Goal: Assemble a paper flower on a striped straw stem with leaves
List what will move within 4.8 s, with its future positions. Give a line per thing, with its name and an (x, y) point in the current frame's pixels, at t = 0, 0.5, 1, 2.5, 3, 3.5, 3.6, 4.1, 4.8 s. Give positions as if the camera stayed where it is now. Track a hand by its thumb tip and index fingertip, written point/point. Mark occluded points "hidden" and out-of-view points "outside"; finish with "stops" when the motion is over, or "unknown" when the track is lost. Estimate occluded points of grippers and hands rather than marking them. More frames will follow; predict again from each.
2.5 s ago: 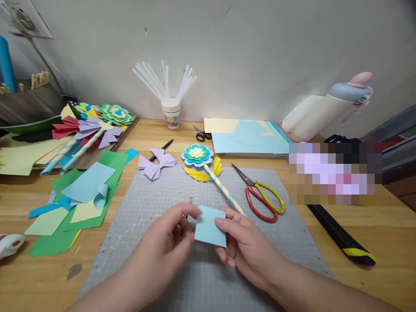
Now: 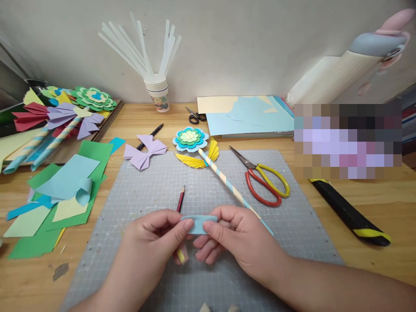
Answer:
small light blue paper square: (199, 224) (198, 224) (199, 224) (204, 253) (203, 248) (204, 236) (203, 235) (201, 230) (202, 245)
left hand: (195, 221)/(190, 238) (197, 218)/(193, 236) (198, 219)/(193, 233) (194, 224)/(189, 266) (208, 238)/(191, 256) (203, 234)/(200, 267) (202, 234)/(202, 267) (194, 226)/(187, 235) (196, 227)/(197, 212)
right hand: (199, 219)/(205, 232) (201, 219)/(200, 231) (201, 219)/(204, 232) (197, 248)/(216, 256) (198, 249)/(216, 260) (201, 236)/(214, 253) (202, 233)/(214, 251) (197, 234)/(213, 245) (199, 240)/(214, 255)

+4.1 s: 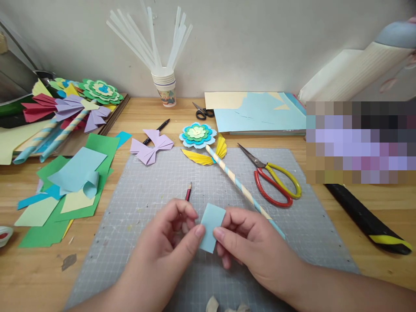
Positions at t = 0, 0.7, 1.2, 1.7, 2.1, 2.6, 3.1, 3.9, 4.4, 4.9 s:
small light blue paper square: (211, 228) (211, 243) (215, 237) (218, 256) (219, 236) (210, 234) stops
left hand: (203, 223)/(195, 233) (205, 225)/(206, 210) (206, 235)/(199, 235) (209, 250)/(201, 264) (213, 252)/(219, 256) (211, 230)/(196, 234) (213, 227)/(195, 211) (214, 226)/(205, 233) (214, 232)/(203, 238) (212, 227)/(203, 236)
right hand: (207, 232)/(222, 244) (208, 238)/(223, 254) (212, 223)/(224, 243) (208, 234)/(214, 250) (212, 217)/(215, 233) (211, 224)/(208, 245) (206, 229)/(204, 239) (203, 234)/(205, 242) (204, 231)/(206, 244) (206, 226)/(210, 241)

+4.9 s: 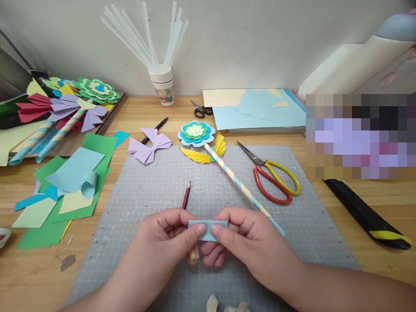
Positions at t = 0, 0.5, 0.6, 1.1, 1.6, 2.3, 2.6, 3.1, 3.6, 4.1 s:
small light blue paper square: (208, 231) (207, 231) (208, 231) (206, 239) (210, 264) (213, 243) (214, 254) (212, 240) (214, 228) (210, 232)
left hand: (211, 225)/(202, 235) (212, 226)/(201, 239) (211, 225)/(200, 237) (213, 228)/(200, 238) (225, 251)/(208, 250) (216, 235)/(196, 254) (204, 226)/(190, 263) (218, 231)/(200, 264) (218, 234)/(211, 269) (209, 230)/(206, 224)
right hand: (205, 225)/(209, 239) (206, 226)/(208, 240) (206, 226)/(208, 241) (201, 238)/(210, 251) (209, 260)/(225, 275) (212, 238)/(227, 259) (210, 246)/(225, 263) (211, 238)/(225, 258) (216, 225)/(225, 248) (205, 237)/(214, 247)

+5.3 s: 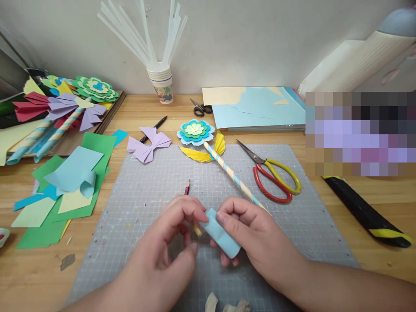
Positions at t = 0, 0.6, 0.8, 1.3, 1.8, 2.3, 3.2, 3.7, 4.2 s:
small light blue paper square: (220, 234) (215, 246) (218, 228) (216, 223) (212, 219) (213, 224) (209, 228) (207, 223) (207, 226)
left hand: (199, 237)/(204, 231) (207, 229)/(203, 253) (209, 242)/(220, 256) (209, 231)/(206, 240) (204, 219)/(194, 194) (199, 221)/(201, 206) (211, 231)/(198, 238) (206, 229)/(194, 235) (212, 228)/(205, 232)
right hand: (212, 210)/(219, 227) (209, 221)/(210, 212) (214, 212)/(216, 200) (211, 219)/(215, 223) (210, 216)/(211, 232) (216, 207)/(218, 227) (214, 218)/(215, 244) (203, 230)/(203, 232) (202, 229)/(208, 241)

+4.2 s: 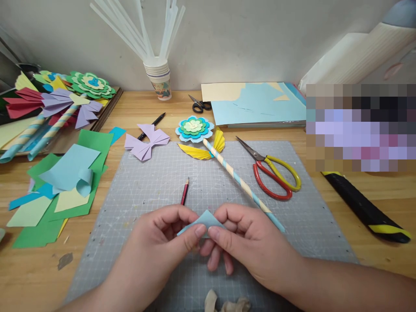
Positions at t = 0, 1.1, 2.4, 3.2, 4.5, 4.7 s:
small light blue paper square: (205, 224) (207, 225) (213, 240) (214, 239) (202, 219) (210, 233)
left hand: (211, 226)/(204, 230) (214, 230)/(204, 241) (213, 238)/(203, 254) (212, 240)/(199, 255) (204, 224)/(192, 237) (211, 235)/(195, 246)
right hand: (201, 227)/(207, 239) (201, 229)/(208, 240) (205, 240)/(217, 239) (228, 197)/(225, 227) (202, 255)/(218, 256) (203, 253)/(211, 252)

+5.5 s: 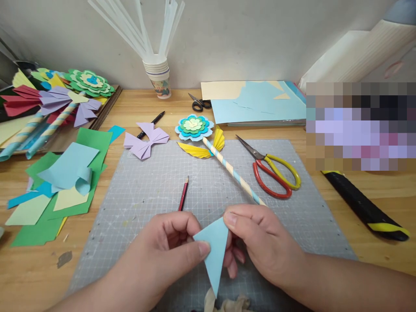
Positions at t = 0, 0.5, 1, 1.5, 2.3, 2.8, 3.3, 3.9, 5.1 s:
small light blue paper square: (214, 249) (203, 228) (208, 221) (212, 216) (215, 214) (216, 222) (215, 218) (215, 221) (216, 224)
left hand: (222, 244)/(207, 259) (208, 221)/(198, 234) (207, 233)/(199, 204) (210, 235)/(218, 244) (212, 227)/(206, 218) (213, 230)/(204, 238) (211, 230)/(207, 232) (211, 227)/(205, 237) (214, 231)/(199, 241)
right hand: (218, 215)/(228, 251) (206, 231)/(208, 240) (204, 225)/(207, 218) (212, 209)/(205, 226) (211, 214)/(205, 228) (205, 228)/(206, 237) (209, 220)/(217, 232) (212, 217)/(215, 238) (207, 234)/(214, 243)

